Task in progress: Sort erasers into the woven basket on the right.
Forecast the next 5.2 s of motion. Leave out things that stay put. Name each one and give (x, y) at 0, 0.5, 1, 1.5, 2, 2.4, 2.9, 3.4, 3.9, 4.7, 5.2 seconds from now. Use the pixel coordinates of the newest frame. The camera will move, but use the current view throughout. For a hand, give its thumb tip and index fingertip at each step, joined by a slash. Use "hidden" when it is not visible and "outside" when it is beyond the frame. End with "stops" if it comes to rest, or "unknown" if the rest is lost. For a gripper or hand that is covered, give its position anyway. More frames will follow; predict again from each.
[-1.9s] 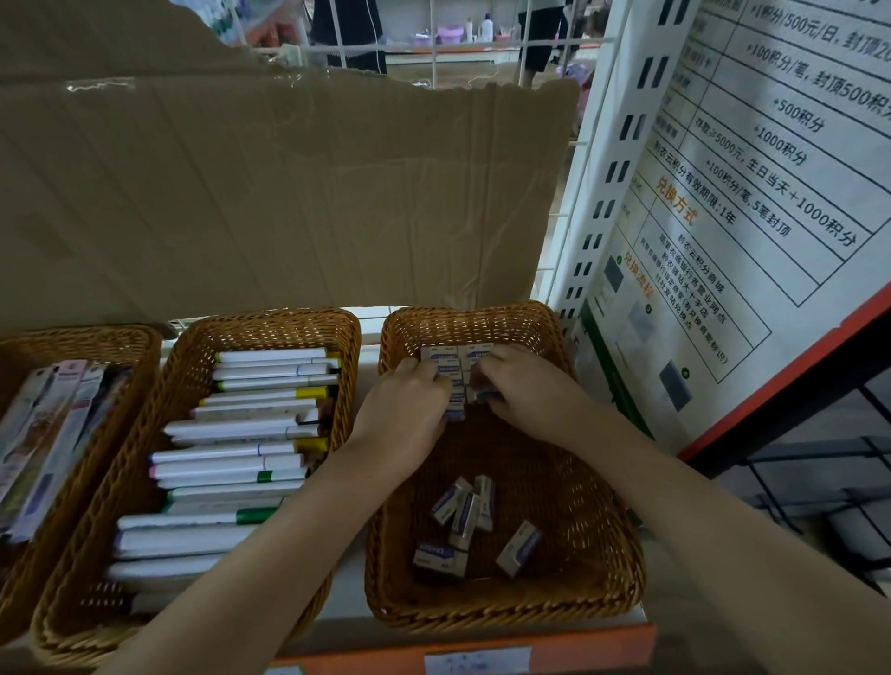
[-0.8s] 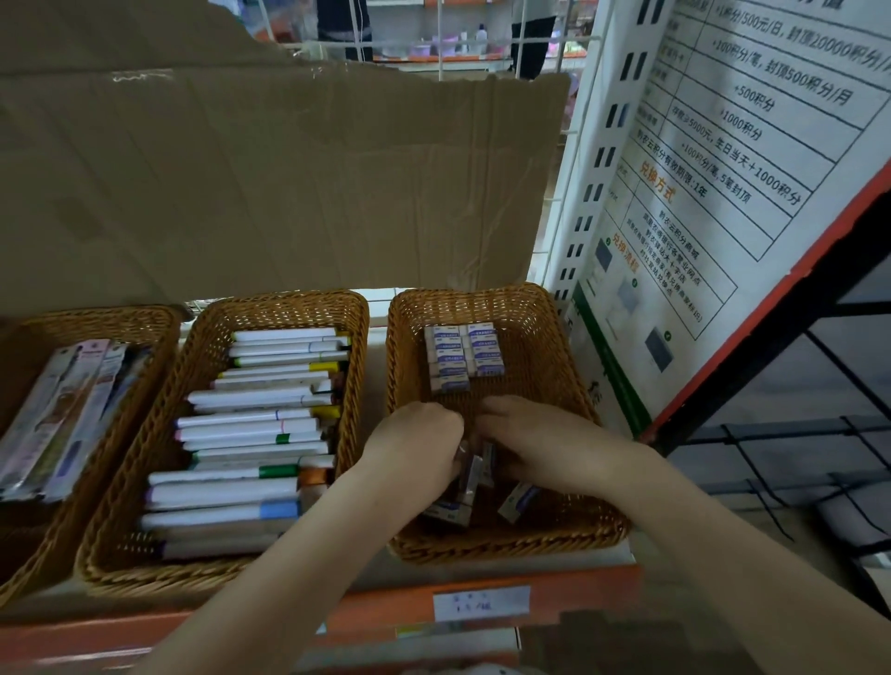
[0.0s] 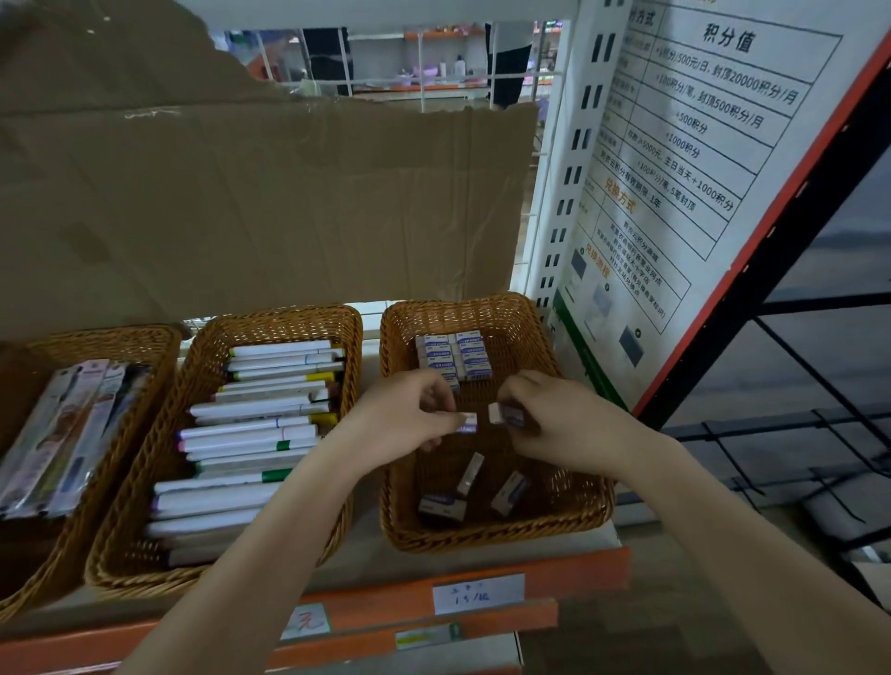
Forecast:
small white and blue eraser: (464, 422) (471, 413) (448, 408) (451, 400) (450, 403) (444, 398) stops
small white and blue eraser: (504, 413) (507, 419) (481, 391) stops
small white and blue eraser: (441, 507) (441, 507) (441, 507) (441, 507) (441, 507) (445, 506) (456, 491) (452, 432) (452, 418) stops
small white and blue eraser: (471, 473) (471, 473) (471, 473) (471, 473) (471, 473) (471, 473) (488, 455) (503, 430) (502, 418) (480, 396) (477, 396)
left hand: (467, 413)/(459, 407) (469, 422)/(478, 398) (441, 395)/(446, 376) (447, 384)/(446, 367) (449, 389)/(444, 374) (448, 500)/(455, 477) (465, 495)/(475, 474) (452, 416)/(455, 413) (455, 434)/(455, 401) (451, 413)/(449, 385) (454, 406)/(449, 377)
right hand: (499, 431)/(492, 404) (493, 430)/(486, 405) (482, 386)/(474, 371) (479, 382)/(469, 359) (474, 381)/(464, 358) (480, 465)/(452, 453) (490, 448)/(484, 439) (507, 427)/(498, 418) (497, 432)/(485, 405) (477, 392)/(471, 370) (477, 391)/(469, 368)

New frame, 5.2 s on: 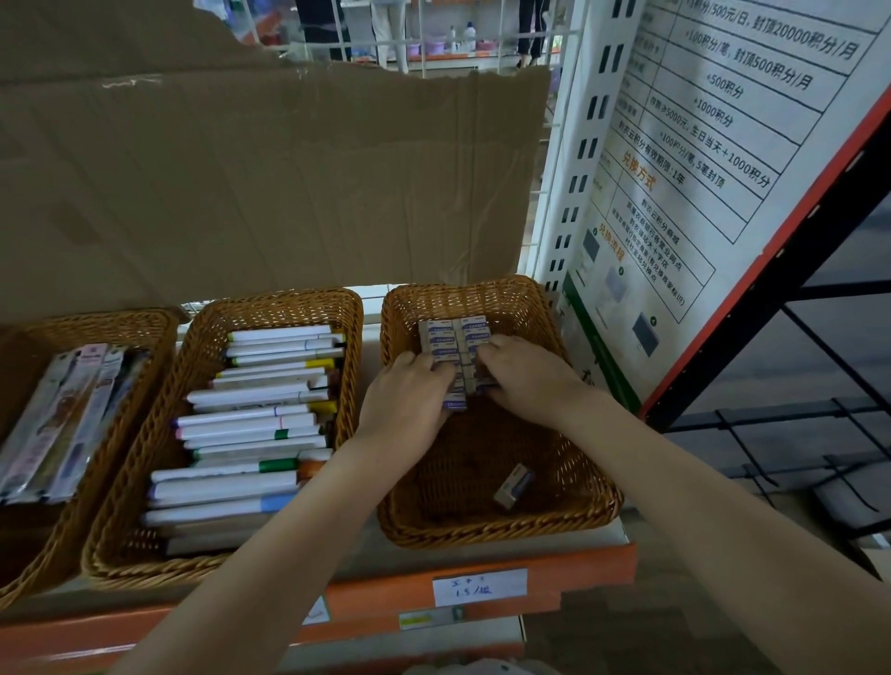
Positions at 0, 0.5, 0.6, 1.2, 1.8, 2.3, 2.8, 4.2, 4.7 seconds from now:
small white and blue eraser: (514, 486) (514, 486) (514, 486) (513, 483) (493, 403) (486, 400) (489, 404) hidden hidden
left hand: (457, 394)/(453, 364) (458, 393)/(450, 369) (459, 395)/(448, 369) (484, 505)/(465, 508) (477, 501)/(461, 514) (477, 502)/(461, 514) (475, 503)/(460, 514) outside outside
right hand: (482, 379)/(474, 354) (480, 379)/(470, 354) (481, 380)/(471, 356) (527, 469)/(502, 453) (495, 393)/(497, 392) (500, 392)/(491, 389) (502, 399)/(494, 386) outside outside

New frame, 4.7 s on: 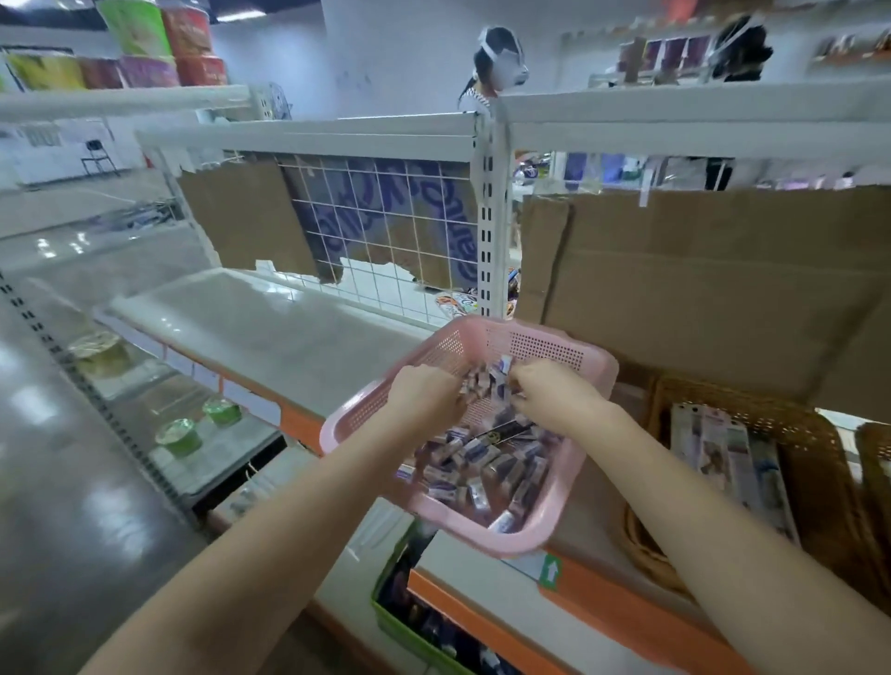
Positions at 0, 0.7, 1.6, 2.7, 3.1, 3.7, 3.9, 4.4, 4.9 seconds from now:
handful of white and blue erasers: (436, 475) (436, 475) (442, 476) (447, 483) (451, 485) (454, 482) (451, 478) (444, 458) (505, 396)
left hand: (465, 384)/(442, 398) (476, 404)/(471, 400) (458, 472)/(479, 415) (464, 507)/(451, 473) (464, 511)/(450, 477) (472, 507)/(459, 476) (468, 509)/(458, 470) (451, 481)/(454, 453) (522, 422)/(532, 396)
right hand: (516, 390)/(520, 390) (475, 454)/(486, 466) (478, 481)/(479, 518) (474, 478)/(476, 515) (470, 479)/(474, 514) (468, 480)/(472, 515) (468, 480)/(473, 517) (462, 480)/(472, 516) (613, 424)/(623, 446)

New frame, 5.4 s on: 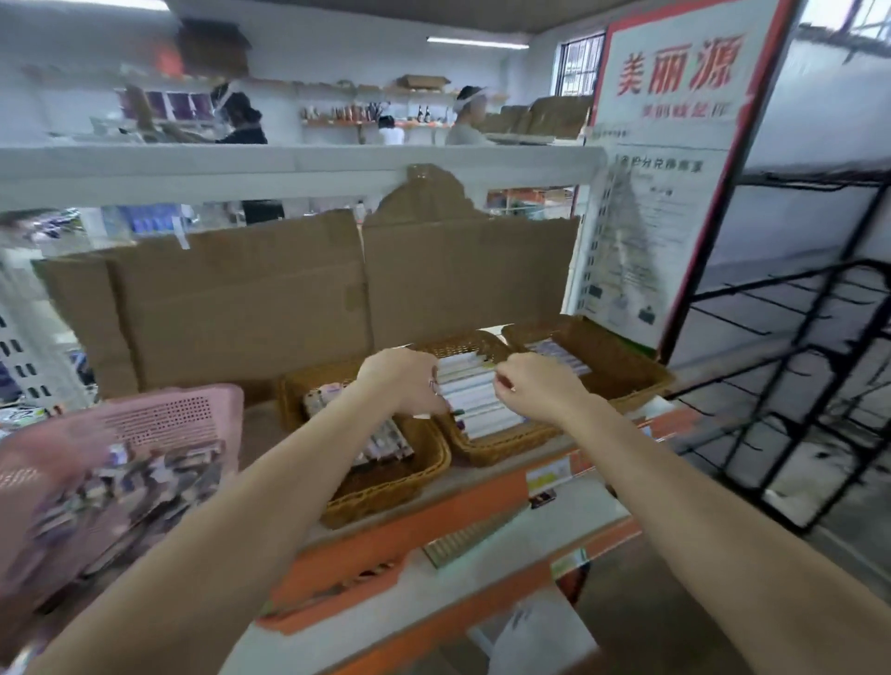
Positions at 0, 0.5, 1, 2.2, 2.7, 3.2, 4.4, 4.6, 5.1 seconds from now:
handful of white and blue erasers: (415, 391) (557, 356) (553, 347) (546, 349) (540, 355) hidden hidden hidden hidden
small white and blue eraser: hidden hidden hidden hidden hidden (573, 325) (580, 374) stops
small white and blue eraser: hidden hidden hidden hidden hidden (601, 319) (595, 366) (594, 366) (602, 362)
left hand: (447, 401)/(431, 380) (577, 367)/(563, 352) (574, 348)/(559, 339) (545, 339)/(536, 333) (527, 340)/(523, 340) (566, 336)/(564, 325) (565, 377)/(564, 369) (568, 376)/(566, 362) (560, 358)/(552, 350)
right hand: (495, 375)/(511, 393) (591, 351)/(600, 360) (576, 339)/(579, 350) (561, 339)/(556, 340) (556, 349)/(545, 342) (586, 333)/(576, 326) (587, 372)/(572, 367) (584, 373)/(572, 367) (577, 362)/(566, 355)

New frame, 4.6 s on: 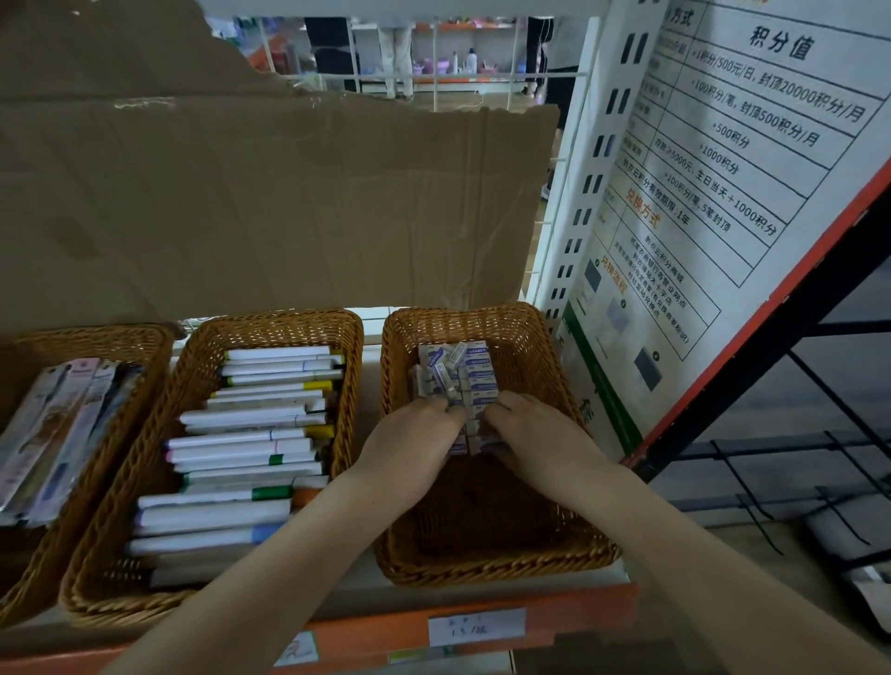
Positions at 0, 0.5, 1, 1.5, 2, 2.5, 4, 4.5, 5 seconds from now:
small white and blue eraser: hidden hidden hidden (448, 374) (459, 405) (453, 448) (450, 467) stops
small white and blue eraser: hidden hidden hidden (474, 373) (494, 401) (496, 442) (493, 465) stops
left hand: (450, 434)/(465, 404) (439, 403)/(441, 380) (435, 384)/(416, 364) (470, 393)/(450, 355) (469, 380)/(464, 404) (462, 451)/(455, 429) (449, 361)/(437, 353) (450, 366)/(447, 333) (453, 371)/(450, 355)
right hand: (486, 435)/(476, 414) (472, 416)/(469, 393) (440, 367)/(447, 354) (464, 377)/(458, 353) (482, 407)/(488, 387) (486, 456)/(488, 428) (473, 355)/(465, 340) (474, 354)/(465, 336) (473, 363)/(480, 359)

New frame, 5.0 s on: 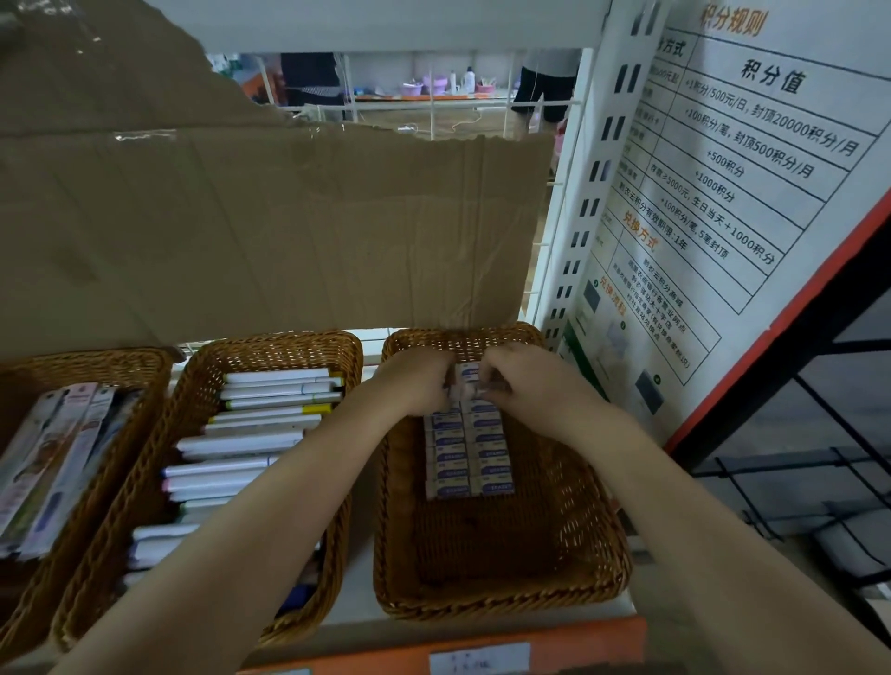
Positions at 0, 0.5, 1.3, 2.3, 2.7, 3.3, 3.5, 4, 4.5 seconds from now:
small white and blue eraser: (454, 392) (446, 419) (462, 504) (459, 503) (451, 514) hidden hidden hidden hidden
small white and blue eraser: (479, 390) (492, 424) (509, 492) (495, 501) (497, 513) hidden hidden hidden hidden
left hand: (453, 392)/(450, 375) (457, 401)/(455, 396) (482, 502)/(477, 470) (462, 496)/(469, 467) (444, 437)/(429, 421) (76, 467)/(67, 467) outside outside outside
right hand: (473, 386)/(480, 381) (502, 424)/(493, 410) (502, 492)/(492, 471) (492, 494)/(473, 458) (483, 450)/(481, 442) (234, 450)/(254, 454) outside/(30, 500) outside outside

